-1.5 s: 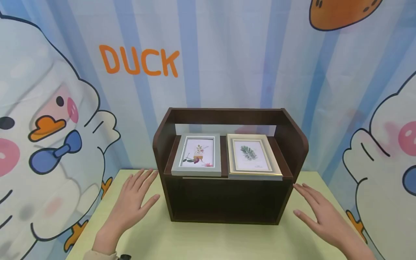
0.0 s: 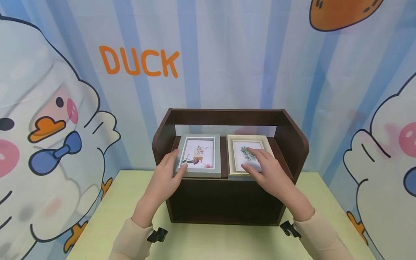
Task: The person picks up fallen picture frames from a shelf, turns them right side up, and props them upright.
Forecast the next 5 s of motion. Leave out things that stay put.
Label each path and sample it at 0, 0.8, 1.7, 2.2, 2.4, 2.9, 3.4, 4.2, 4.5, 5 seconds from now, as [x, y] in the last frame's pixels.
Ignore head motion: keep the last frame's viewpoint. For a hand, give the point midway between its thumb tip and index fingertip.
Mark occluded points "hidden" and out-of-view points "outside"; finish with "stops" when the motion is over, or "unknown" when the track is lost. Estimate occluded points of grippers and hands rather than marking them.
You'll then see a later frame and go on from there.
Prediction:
gray picture frame with flower print: [199, 154] [199, 154] [200, 154] [199, 151] [199, 148] [200, 143] [201, 138] [200, 135] stops
left hand: [185, 156] [184, 149] [182, 149] [181, 147] [181, 146] [181, 142] [182, 139] [182, 139] [183, 142] [185, 145]
right hand: [241, 156] [219, 149] [218, 151] [218, 150] [219, 148] [219, 146] [221, 142] [221, 139] [221, 138] [225, 131]

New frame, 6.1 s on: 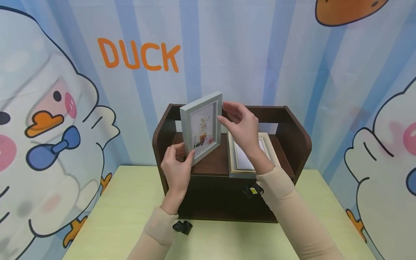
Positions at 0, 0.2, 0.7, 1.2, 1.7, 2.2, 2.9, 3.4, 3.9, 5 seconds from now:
gray picture frame with flower print: [203, 129] [203, 129] [204, 130] [205, 130] [208, 131] [211, 131] [211, 131] [211, 132] [210, 131] [204, 132]
left hand: [192, 146] [192, 147] [196, 148] [200, 150] [206, 152] [211, 154] [205, 152] [205, 155] [203, 154] [186, 151]
right hand: [220, 112] [215, 110] [206, 108] [205, 110] [207, 113] stops

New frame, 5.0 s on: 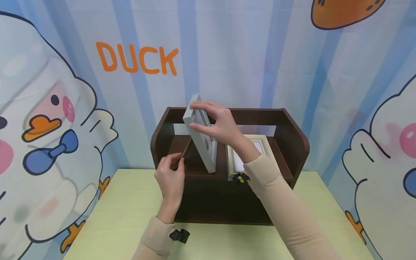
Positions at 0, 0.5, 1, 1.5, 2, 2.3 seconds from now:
left hand: [185, 154] [181, 153] [181, 153] [190, 148] [200, 148] [203, 150]
right hand: [193, 118] [190, 119] [190, 119] [204, 113] [205, 120] [203, 120]

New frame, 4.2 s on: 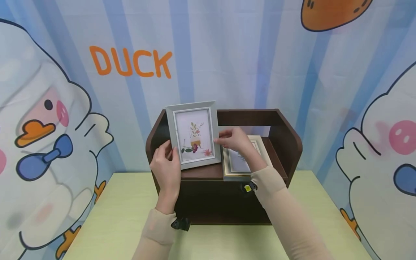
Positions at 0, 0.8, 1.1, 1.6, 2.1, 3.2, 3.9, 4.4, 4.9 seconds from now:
gray picture frame with flower print: [194, 134] [193, 135] [190, 135] [185, 135] stops
gold picture frame with leaf print: [247, 157] [247, 157] [247, 157] [247, 157] [247, 157] [245, 156] [243, 155] [243, 150] [243, 144]
left hand: [176, 143] [174, 145] [173, 145] [170, 145] [187, 146] [225, 160] [223, 159] [222, 157] [221, 153]
right hand: [215, 137] [214, 146] [211, 147] [207, 146] [221, 144] [260, 151] [261, 152] [262, 149] [261, 145]

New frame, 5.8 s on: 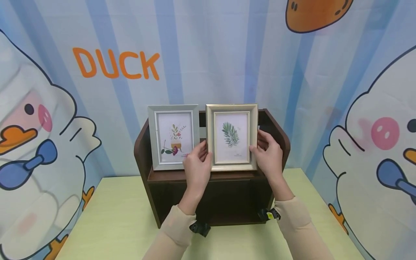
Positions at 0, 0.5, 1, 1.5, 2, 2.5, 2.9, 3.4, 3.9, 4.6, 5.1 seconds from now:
gold picture frame with leaf print: [232, 138] [234, 137] [234, 136] [235, 135] [234, 134] [233, 132] [232, 133] [234, 133] [237, 134] [243, 133] [244, 134]
left hand: [209, 145] [210, 142] [211, 142] [213, 143] [216, 146] [219, 147] [222, 148] [227, 150] [234, 152] [244, 156] [238, 156]
right hand: [250, 137] [251, 135] [251, 134] [251, 132] [251, 123] [247, 114] [236, 112] [231, 116] [235, 117] [242, 116] [244, 115]

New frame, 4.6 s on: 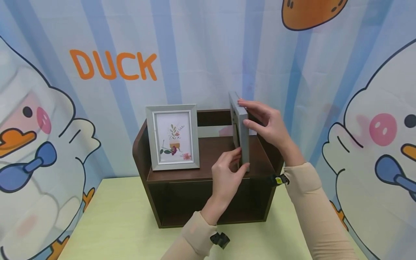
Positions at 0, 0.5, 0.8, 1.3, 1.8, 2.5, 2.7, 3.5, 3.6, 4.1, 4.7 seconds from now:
gold picture frame with leaf print: [240, 132] [241, 133] [241, 133] [240, 133] [238, 134] [234, 135] [234, 135] [233, 134] [233, 134] [234, 134] [227, 134]
left hand: [242, 154] [236, 155] [238, 157] [233, 156] [221, 155] [213, 155] [213, 155] [232, 142] [233, 142] [233, 137] [222, 136]
right hand: [240, 115] [242, 114] [240, 115] [239, 114] [234, 116] [225, 118] [224, 118] [230, 117] [229, 119] [229, 123] [232, 124]

